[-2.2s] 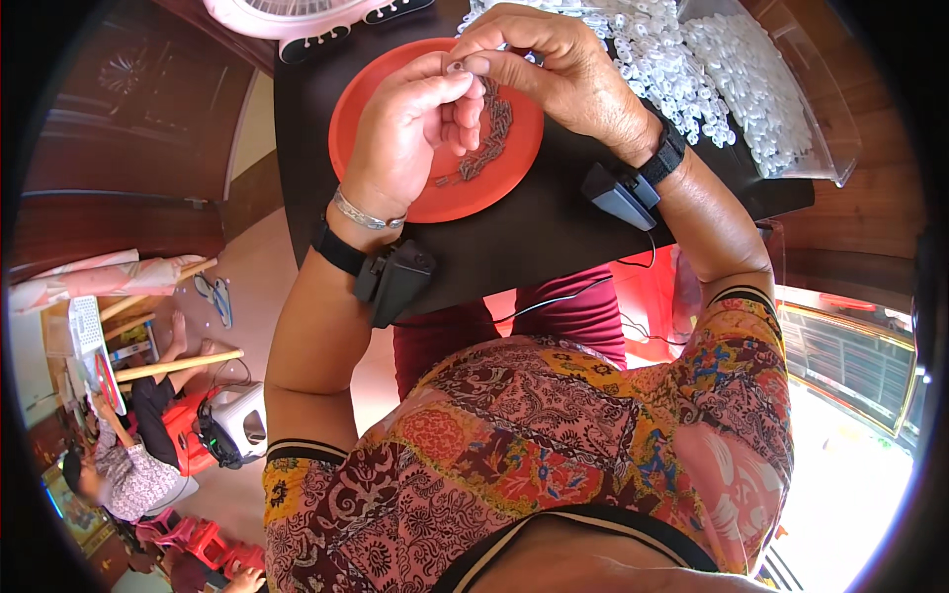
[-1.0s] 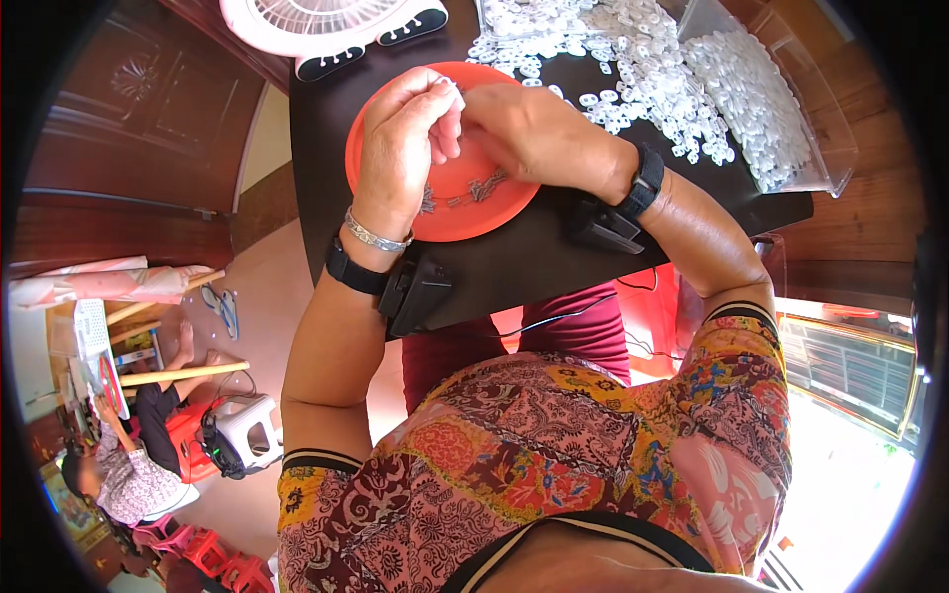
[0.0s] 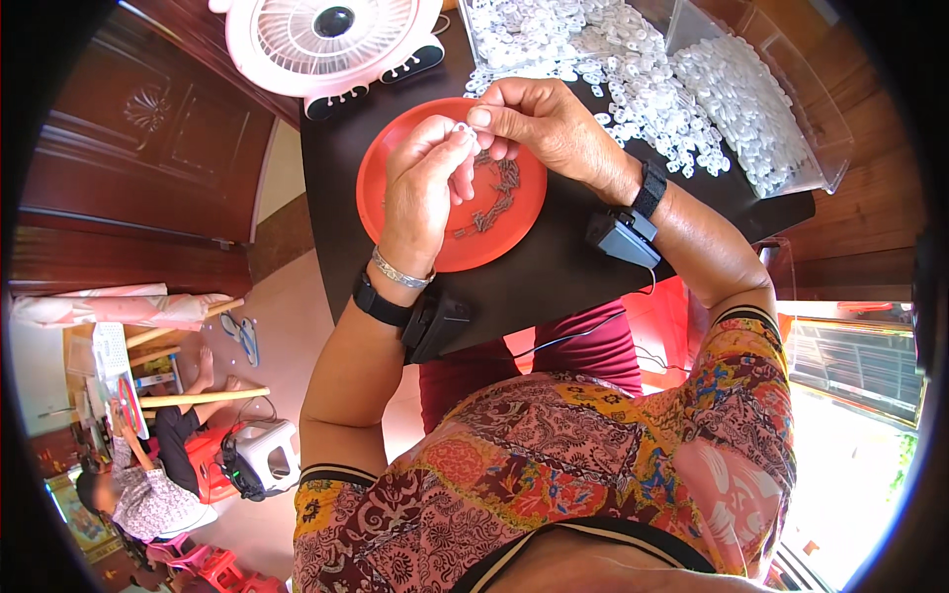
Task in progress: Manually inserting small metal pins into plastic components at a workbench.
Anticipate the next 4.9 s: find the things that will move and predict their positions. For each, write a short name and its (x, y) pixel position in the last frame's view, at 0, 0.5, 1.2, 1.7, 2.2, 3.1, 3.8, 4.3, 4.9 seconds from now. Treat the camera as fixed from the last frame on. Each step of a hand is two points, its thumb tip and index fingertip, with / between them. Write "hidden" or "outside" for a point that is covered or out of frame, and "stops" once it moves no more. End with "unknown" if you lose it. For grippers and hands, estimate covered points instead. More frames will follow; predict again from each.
white plastic two-hole piece: hidden hidden hidden hidden (502, 108) (489, 122) (483, 123) (482, 130) (479, 129)
left hand: (460, 131)/(475, 152) (463, 135)/(477, 155) (472, 147)/(479, 171) unknown
right hand: (475, 114)/(477, 132) (472, 121)/(475, 135) (518, 108)/(526, 104) (605, 114)/(602, 104) (513, 114)/(507, 106) (500, 120)/(490, 115) (494, 123)/(484, 115) stops

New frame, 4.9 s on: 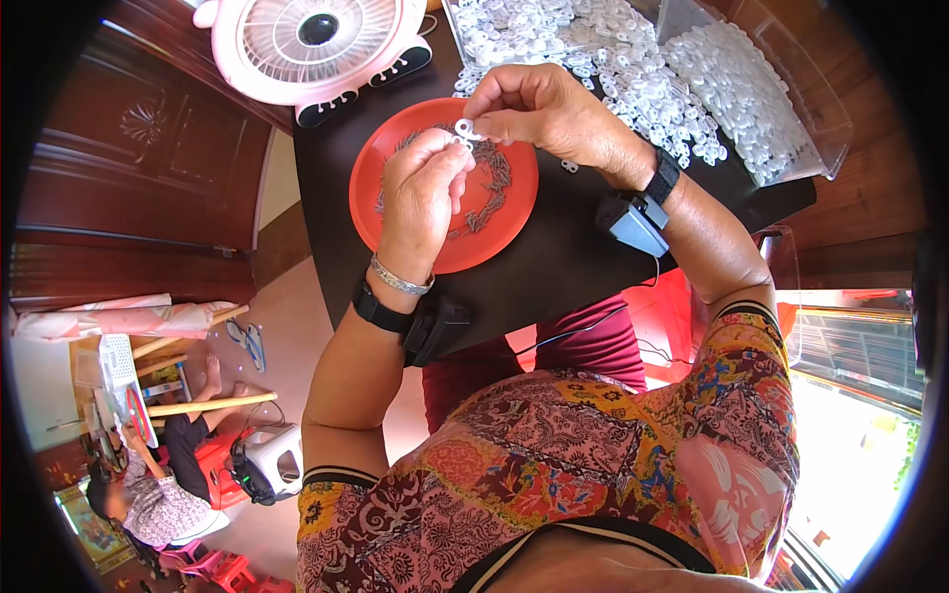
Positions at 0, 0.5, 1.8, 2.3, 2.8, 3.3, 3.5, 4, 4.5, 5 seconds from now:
white plastic two-hole piece: hidden hidden hidden hidden hidden hidden (472, 261) (458, 302) (447, 321) (439, 303)
left hand: (459, 147)/(470, 169) (443, 137)/(466, 144) (434, 142)/(476, 151) (435, 284)/(463, 286) (465, 303)/(482, 303) (465, 290)/(486, 287) (475, 284)/(502, 281) (461, 312)/(476, 323) (447, 326)/(459, 343) (434, 309)/(455, 326)
right hand: (479, 128)/(469, 122) (468, 156)/(460, 127) (585, 128)/(577, 108) (656, 56)/(651, 43) (578, 109)/(577, 104) (527, 146)/(512, 134) (486, 255)/(479, 244) (474, 303)/(470, 297) (467, 325)/(464, 319) (484, 194)/(482, 186)

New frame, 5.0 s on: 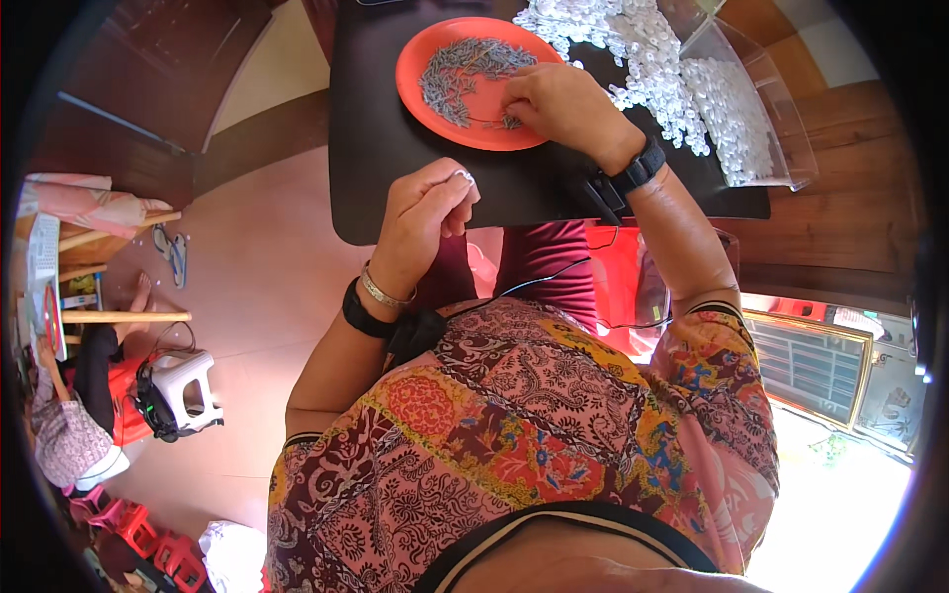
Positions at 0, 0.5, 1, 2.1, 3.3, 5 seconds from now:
white plastic two-hole piece: (466, 176) (461, 165) (473, 169) (509, 179) (499, 176) (492, 178)
small metal pin: hidden hidden (495, 125) (518, 174) (507, 170) (497, 170)
left hand: (460, 179)/(471, 205) (459, 166)/(471, 192) (470, 170)/(485, 199) (511, 182)/(516, 208) (500, 180)/(501, 208) (490, 180)/(500, 206)
right hand: (516, 106)/(514, 101) (507, 101)/(509, 98) (506, 135)/(498, 126) (530, 168)/(519, 175) (590, 115)/(587, 114) (530, 161)/(520, 150)

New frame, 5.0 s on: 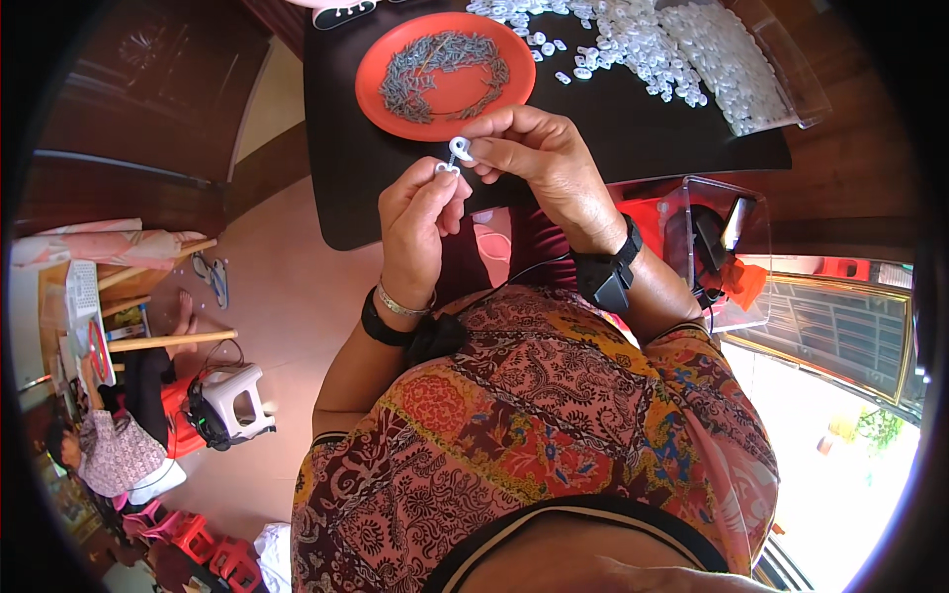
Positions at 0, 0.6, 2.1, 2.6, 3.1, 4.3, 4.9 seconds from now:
white plastic two-hole piece: (448, 169) (453, 169) hidden hidden (510, 263) (557, 225) hidden
white plastic two-hole piece: (461, 148) (462, 152) hidden hidden (511, 258) (558, 222) hidden
left hand: (444, 171)/(463, 194) (455, 175)/(469, 200) (455, 166)/(485, 189) (457, 197)/(492, 218) (480, 254)/(514, 260) (451, 255)/(478, 266) (383, 218)/(409, 229)
right hand: (478, 144)/(468, 136) (478, 152)/(471, 144) (474, 190)/(465, 158) (488, 226)/(477, 197) (510, 287)/(517, 255) (566, 235)/(576, 211) (697, 189)/(698, 188)

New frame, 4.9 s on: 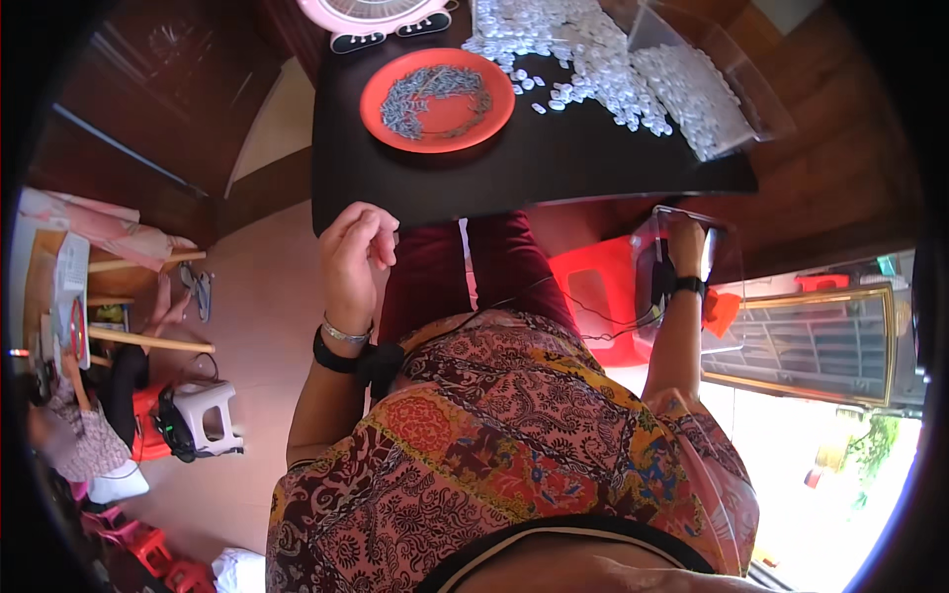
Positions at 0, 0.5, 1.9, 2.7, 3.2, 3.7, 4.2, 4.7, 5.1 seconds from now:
white plastic two-hole piece: hidden hidden hidden (418, 200) (398, 196) (401, 193) (401, 191) (402, 189) (399, 167)
left hand: (373, 210)/(395, 225) (387, 168)/(406, 184) (428, 189)/(453, 209) (414, 196)/(423, 211) (393, 199)/(400, 208) (398, 196)/(403, 206) (398, 194)/(403, 204) (397, 191)/(403, 202) (396, 168)/(405, 180)
right hand: (671, 223)/(672, 224) (543, 122)/(546, 115) (456, 191)/(445, 184) (440, 200)/(432, 189) (477, 90)/(474, 84) (473, 92)/(468, 92) (466, 92)/(471, 90) (454, 84)/(459, 81) (434, 123)/(434, 132)

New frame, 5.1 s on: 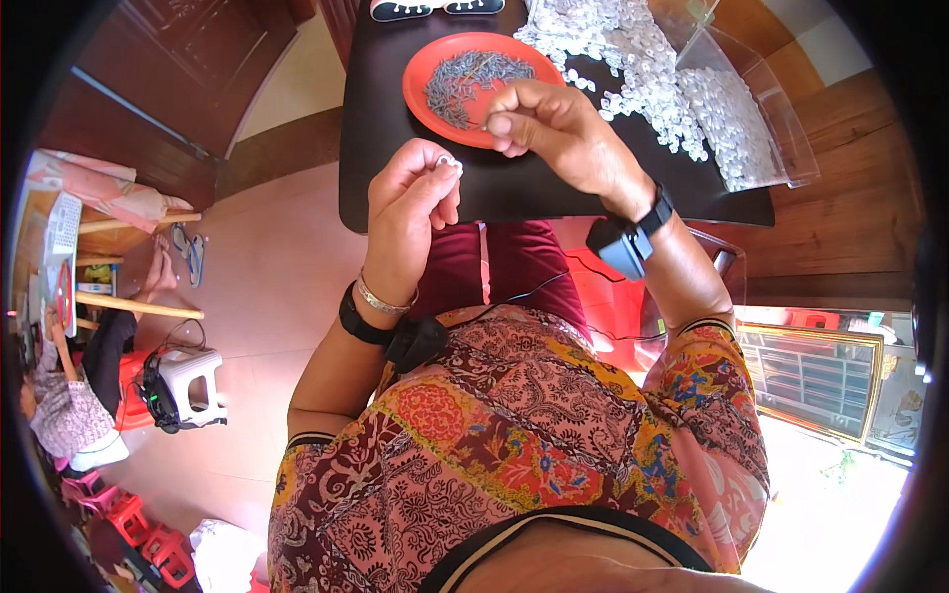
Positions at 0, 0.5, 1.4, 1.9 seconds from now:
white plastic two-hole piece: (449, 163) (473, 179) (472, 187) (474, 189)
small metal pin: (483, 126) (478, 172) (477, 182) (479, 184)
left hand: (447, 165)/(453, 178) (470, 181)/(473, 196) (471, 190)/(472, 204) (472, 194)/(473, 208)
right hand: (495, 121)/(490, 130) (489, 167)/(492, 169) (489, 177)/(497, 173) (492, 181)/(494, 176)

